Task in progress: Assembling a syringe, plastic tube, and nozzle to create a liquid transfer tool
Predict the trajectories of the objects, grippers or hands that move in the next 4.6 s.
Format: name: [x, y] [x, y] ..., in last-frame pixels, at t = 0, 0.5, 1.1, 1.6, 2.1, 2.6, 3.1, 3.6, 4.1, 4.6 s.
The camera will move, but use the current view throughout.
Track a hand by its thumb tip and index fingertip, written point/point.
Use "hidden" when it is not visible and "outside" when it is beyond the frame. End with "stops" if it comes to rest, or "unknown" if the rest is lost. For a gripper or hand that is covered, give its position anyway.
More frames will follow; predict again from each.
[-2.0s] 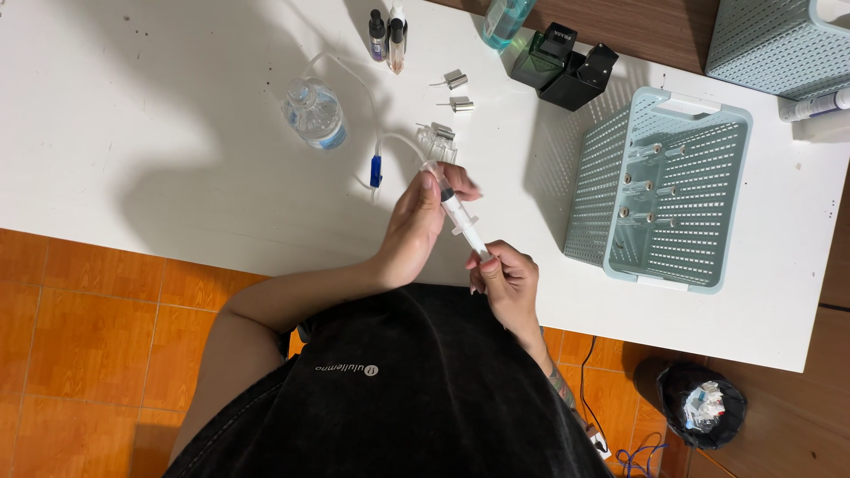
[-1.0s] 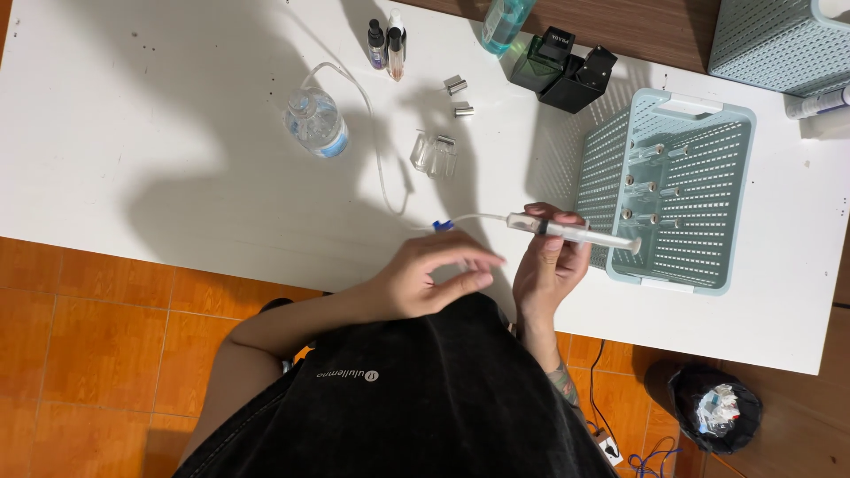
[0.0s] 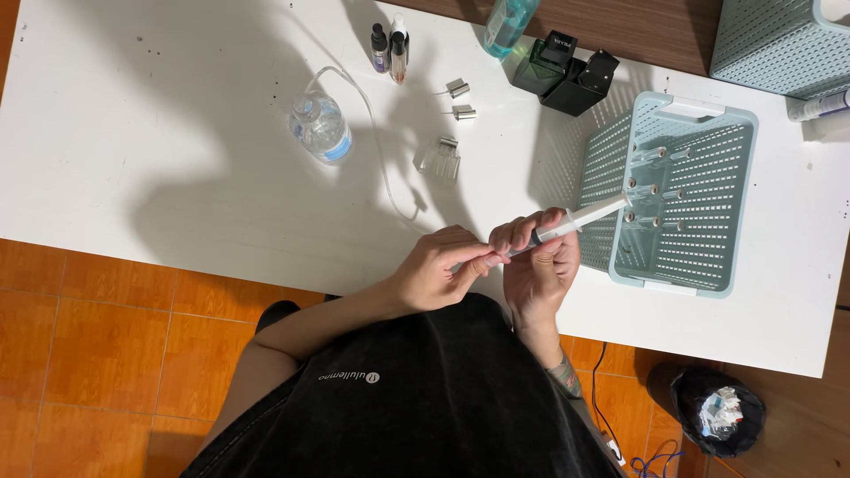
clear plastic syringe: [568, 224] [661, 216] [466, 247] [495, 244] [498, 241] [494, 242] [500, 221] [571, 230] [558, 234] [552, 222]
clear tube with blue clamp: [393, 202] [403, 203] [412, 182] [424, 197] [422, 188] [429, 192] [429, 175] [367, 181] [354, 189] [354, 189]
left hand: [497, 254]/[499, 263] [494, 278]/[495, 294] [425, 236]/[455, 258] [464, 243]/[477, 232] [459, 235]/[466, 231] [470, 249]/[471, 255] [456, 223]/[461, 237] [428, 223]/[425, 224] [469, 181]/[460, 154] [468, 199]/[471, 172]
right hand: [558, 240]/[544, 225] [640, 235]/[641, 215] [449, 262]/[442, 255] [462, 255]/[457, 244] [463, 255]/[454, 238] [457, 259]/[461, 254] [496, 241]/[479, 225] [560, 231]/[562, 222] [545, 246]/[553, 227] [537, 268]/[554, 205]

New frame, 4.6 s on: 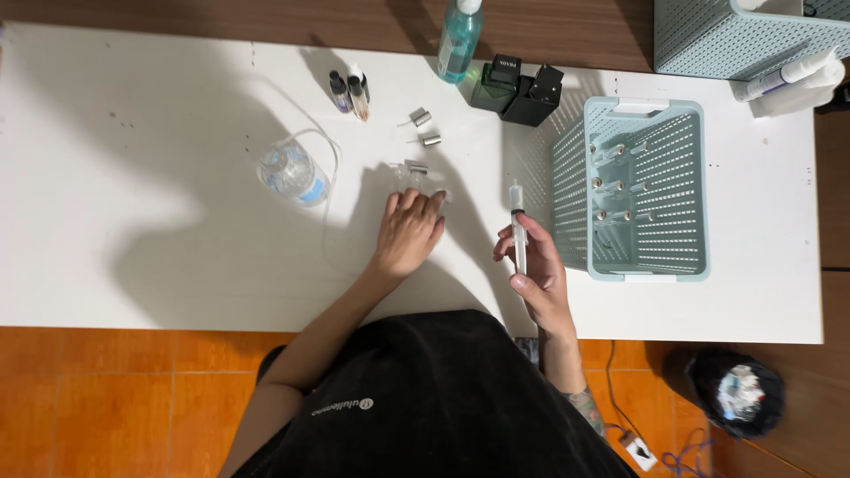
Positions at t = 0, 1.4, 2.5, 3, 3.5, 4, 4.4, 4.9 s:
clear plastic syringe: [519, 232] [511, 239] [510, 231] [505, 233] [502, 235] [511, 243] stops
left hand: [442, 220]/[442, 194] [434, 241]/[438, 216] [434, 245]/[434, 221] [436, 248]/[432, 225] [437, 253]/[431, 231] [435, 250]/[425, 231] [435, 251]/[431, 228] [437, 253]/[433, 230]
right hand: [512, 279]/[519, 216] [526, 286]/[512, 233] [536, 276]/[511, 223] [540, 273]/[508, 226] [542, 273]/[504, 230] [554, 292]/[515, 242] [552, 301]/[512, 244] [544, 301]/[510, 245]

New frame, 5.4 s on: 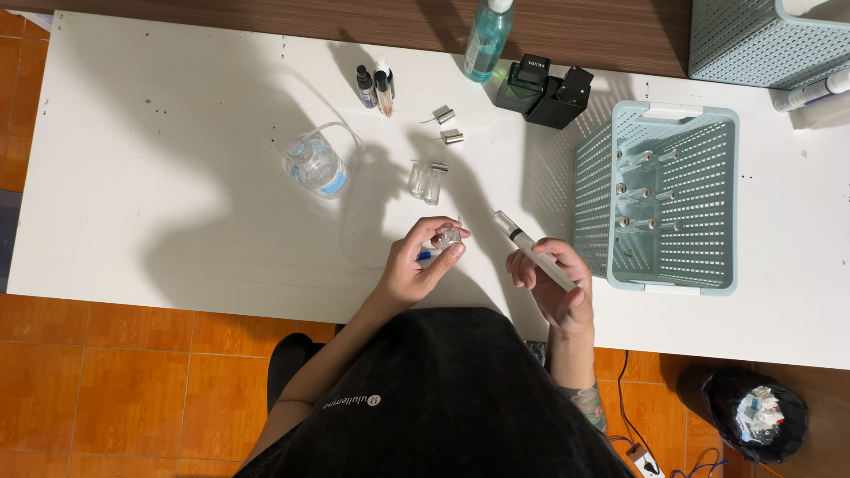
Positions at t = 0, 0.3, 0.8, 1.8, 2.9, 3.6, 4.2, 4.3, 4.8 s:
right hand: [585, 302]/[535, 248] [603, 298]/[547, 248] [638, 271]/[560, 243] [628, 255]/[547, 233] [608, 251]/[533, 231] stops

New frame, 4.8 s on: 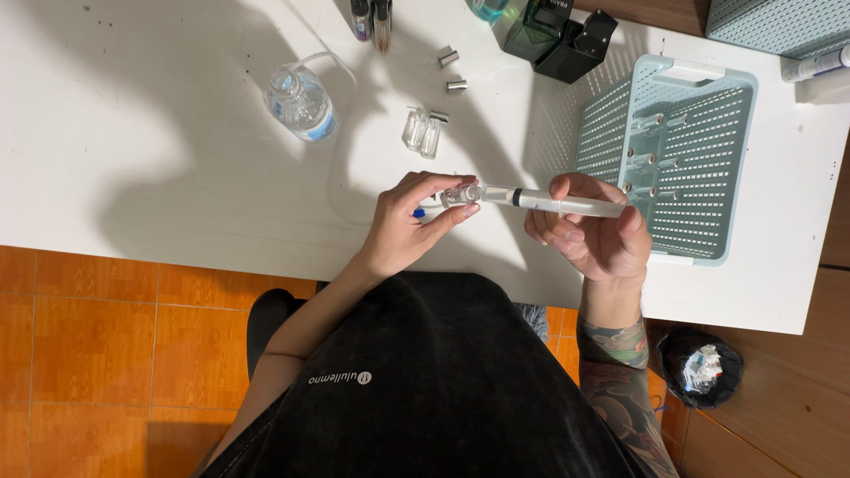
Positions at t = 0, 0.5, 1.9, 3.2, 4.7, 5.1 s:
clear plastic syringe: [554, 202] [546, 201] [543, 197] [535, 196] [524, 198] [521, 202]
right hand: [636, 213]/[553, 190] [631, 210]/[556, 190] [618, 205]/[556, 189] [607, 205]/[558, 190] [589, 205]/[555, 193] [595, 212]/[557, 197]

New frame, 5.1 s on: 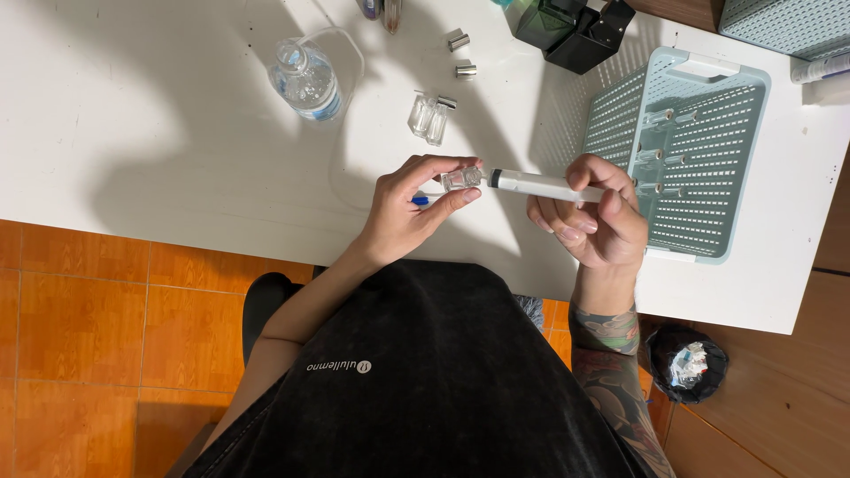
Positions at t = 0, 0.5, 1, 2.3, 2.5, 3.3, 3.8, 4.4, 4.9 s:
clear plastic syringe: [545, 186] [328, 72] [260, 38] [522, 125] [525, 140] stops
small clear glass bottle: [460, 178] [416, 199] [401, 197] [416, 194] [418, 196] [434, 186] [436, 178] [453, 186] [460, 180]
silver spray nozzle: [458, 42] [458, 42] [458, 42] [458, 42] [458, 42] [490, 38] [521, 123] [499, 169] [514, 164]
left hand: [473, 193]/[471, 166] [432, 211]/[425, 188] [416, 208]/[407, 186] [433, 208]/[422, 185] [436, 209]/[425, 186] [451, 201]/[442, 176] [449, 192]/[442, 169] [470, 201]/[463, 176] [477, 194]/[468, 168]
right hand: [613, 202]/[574, 185] [411, 46]/[380, 45] [294, 31]/[279, 28] [473, 145]/[489, 115] [484, 95]/[485, 81] [489, 45]/[478, 25] [517, 134]/[519, 105] [502, 178]/[500, 155] [518, 171]/[519, 145]

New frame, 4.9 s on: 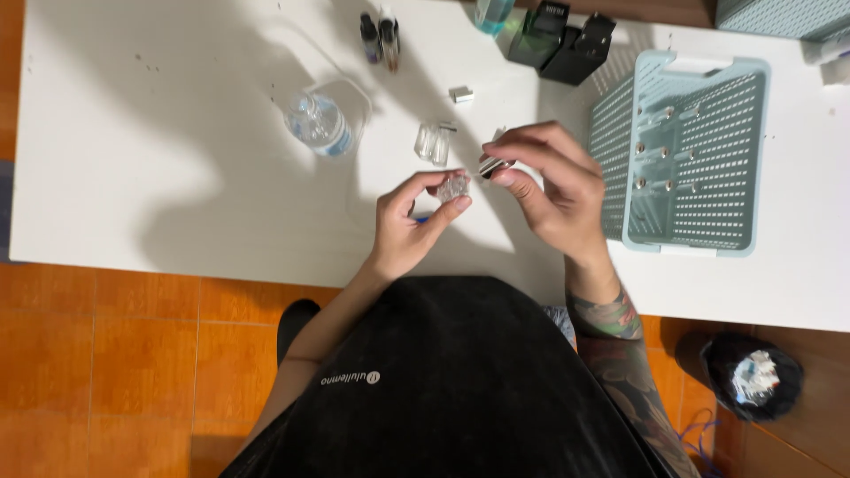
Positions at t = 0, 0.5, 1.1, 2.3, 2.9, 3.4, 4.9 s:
small clear glass bottle: [452, 189] [453, 191] [460, 199] [470, 228] [484, 229] [485, 223] [654, 206]
silver spray nozzle: [493, 166] [469, 187] [483, 199] [501, 231] [509, 230] [511, 223] hidden
left hand: [469, 199]/[458, 177] [470, 199]/[460, 182] [475, 211]/[469, 196] [484, 238]/[480, 223] [491, 239]/[485, 222] [493, 230]/[489, 210] [419, 188]/[409, 163]
right hand: [495, 171]/[492, 148] [464, 189]/[460, 173] [471, 206]/[468, 193] [486, 236]/[482, 220] [497, 235]/[491, 219] [496, 230]/[502, 211] [651, 209]/[646, 208]

